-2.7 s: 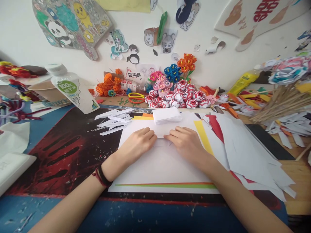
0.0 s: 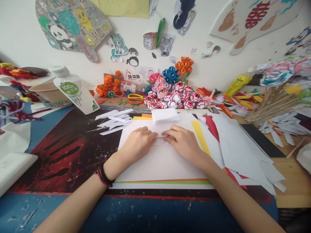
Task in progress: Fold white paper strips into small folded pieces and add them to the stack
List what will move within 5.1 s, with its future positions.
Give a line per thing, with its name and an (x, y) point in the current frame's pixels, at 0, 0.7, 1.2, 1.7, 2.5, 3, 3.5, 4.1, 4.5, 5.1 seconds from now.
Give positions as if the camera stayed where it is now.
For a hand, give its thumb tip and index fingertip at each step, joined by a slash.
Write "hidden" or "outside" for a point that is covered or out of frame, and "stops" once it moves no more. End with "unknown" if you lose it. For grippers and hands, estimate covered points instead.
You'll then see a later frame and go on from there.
folded white paper piece: (160, 139) (162, 141) (161, 145) (162, 146) (160, 144) (160, 143) (160, 143) (161, 129) (159, 134) (160, 139)
left hand: (155, 138)/(156, 138) (158, 137)/(157, 139) (160, 139)/(158, 142) (159, 140)/(159, 142) (158, 137)/(157, 140) (158, 137)/(157, 140) (159, 136)/(157, 140) (160, 131)/(158, 138) (152, 130)/(154, 134) (152, 137)/(153, 137)
right hand: (167, 136)/(163, 135) (163, 141)/(164, 138) (162, 141)/(164, 143) (164, 141)/(163, 143) (166, 139)/(165, 141) (168, 137)/(168, 142) (165, 139)/(166, 141) (167, 130)/(167, 133) (168, 131)/(165, 129) (166, 139)/(167, 137)

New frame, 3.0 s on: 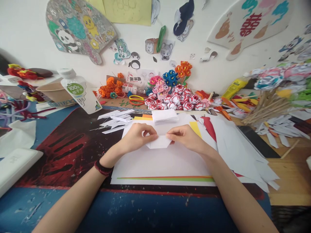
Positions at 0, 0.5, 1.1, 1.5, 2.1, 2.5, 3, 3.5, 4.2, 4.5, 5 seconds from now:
folded white paper piece: (159, 142) (159, 142) (161, 128) (159, 133) (159, 138) stops
left hand: (157, 136)/(156, 139) (158, 134)/(157, 138) (160, 130)/(158, 137) (152, 129)/(153, 133) (152, 136)/(153, 136) (152, 138)/(154, 135) (153, 137)/(155, 136) (153, 136)/(156, 138) (156, 140)/(156, 139) (155, 141)/(154, 142) (155, 141)/(153, 143)
right hand: (167, 136)/(167, 140) (164, 138)/(165, 140) (166, 129)/(166, 133) (167, 130)/(164, 129) (165, 138)/(166, 137) (165, 139)/(167, 139) (164, 140)/(165, 137) (165, 139)/(165, 137) (164, 140)/(163, 139) (164, 140)/(164, 141) (165, 140)/(164, 141)

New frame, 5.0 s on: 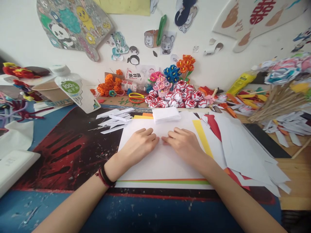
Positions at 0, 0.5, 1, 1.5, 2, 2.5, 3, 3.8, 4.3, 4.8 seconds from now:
folded white paper piece: (160, 140) (160, 141) (160, 141) (162, 140) (163, 141) (160, 144) (161, 141) (165, 140) (164, 136) (145, 115)
left hand: (156, 142)/(154, 143) (151, 140)/(154, 141) (153, 137)/(155, 137) (155, 138)/(155, 138) (157, 138)/(153, 142) (152, 144)/(147, 147) (155, 139)/(152, 142) (162, 141)/(158, 145) (155, 136)/(156, 141) (136, 117)/(138, 118)
right hand: (166, 140)/(165, 141) (168, 141)/(166, 141) (168, 141)/(165, 140) (169, 141)/(167, 139) (168, 139)/(169, 143) (173, 144)/(167, 146) (171, 139)/(169, 143) (179, 139)/(172, 143) (175, 137)/(171, 139) (179, 126)/(174, 125)

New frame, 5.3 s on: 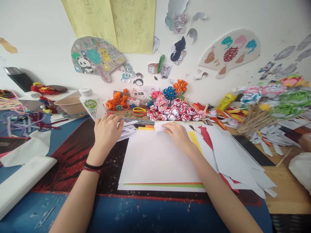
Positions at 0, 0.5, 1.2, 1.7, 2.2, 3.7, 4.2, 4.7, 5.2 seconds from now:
creased white paper strip: (162, 126) (170, 117) (162, 125) (163, 128) (159, 134) (159, 140) (158, 142) (158, 143) (158, 145)
left hand: (123, 121)/(122, 120) (146, 128)/(146, 129) (149, 134)/(150, 136) (157, 133)/(157, 125) (163, 135)/(166, 131) (157, 135)/(159, 131) (158, 133)/(158, 135) stops
right hand: (164, 129)/(162, 127) (175, 120)/(173, 120) (165, 128)/(166, 130) (168, 123)/(168, 124) (160, 133)/(164, 134) (162, 131)/(161, 134) (161, 135)/(162, 133) stops

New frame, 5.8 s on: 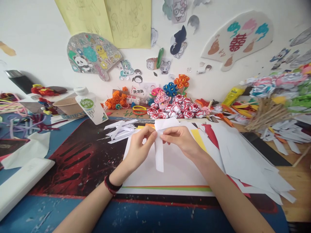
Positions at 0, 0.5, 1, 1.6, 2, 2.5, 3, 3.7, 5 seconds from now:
creased white paper strip: (159, 151) (161, 148) (161, 147) (163, 148) (170, 135) (171, 134) (166, 133) (160, 141) (162, 142)
left hand: (156, 132)/(156, 139) (158, 133)/(158, 145) (160, 135)/(160, 146) (163, 136)/(163, 146) (167, 141)/(166, 151) (161, 135)/(161, 144) (161, 135)/(161, 145) (152, 131)/(151, 134) (155, 131)/(154, 132)
right hand: (162, 137)/(162, 139) (163, 133)/(164, 136) (165, 131)/(165, 134) (162, 132)/(162, 135) (176, 120)/(175, 121) (177, 119)/(177, 123) (169, 126)/(162, 126) (159, 137)/(161, 142) (158, 138)/(153, 135)

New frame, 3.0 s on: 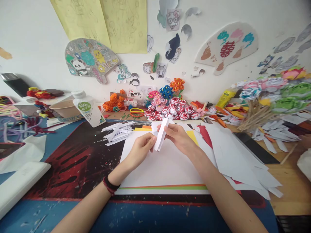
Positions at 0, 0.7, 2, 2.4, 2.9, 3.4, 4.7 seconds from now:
creased white paper strip: (161, 135) (155, 142) (157, 143) (157, 145) (159, 147) stops
left hand: (157, 136)/(157, 146) (148, 133)/(148, 136) (151, 132)/(150, 134) (152, 134)/(149, 135) (153, 135)/(150, 137) (151, 133)/(150, 136) (151, 135)/(146, 143)
right hand: (164, 127)/(157, 128) (155, 138)/(156, 143) (154, 139)/(149, 136) (153, 139)/(149, 137) (152, 139)/(151, 141) (153, 140)/(157, 145) (153, 139)/(161, 145)

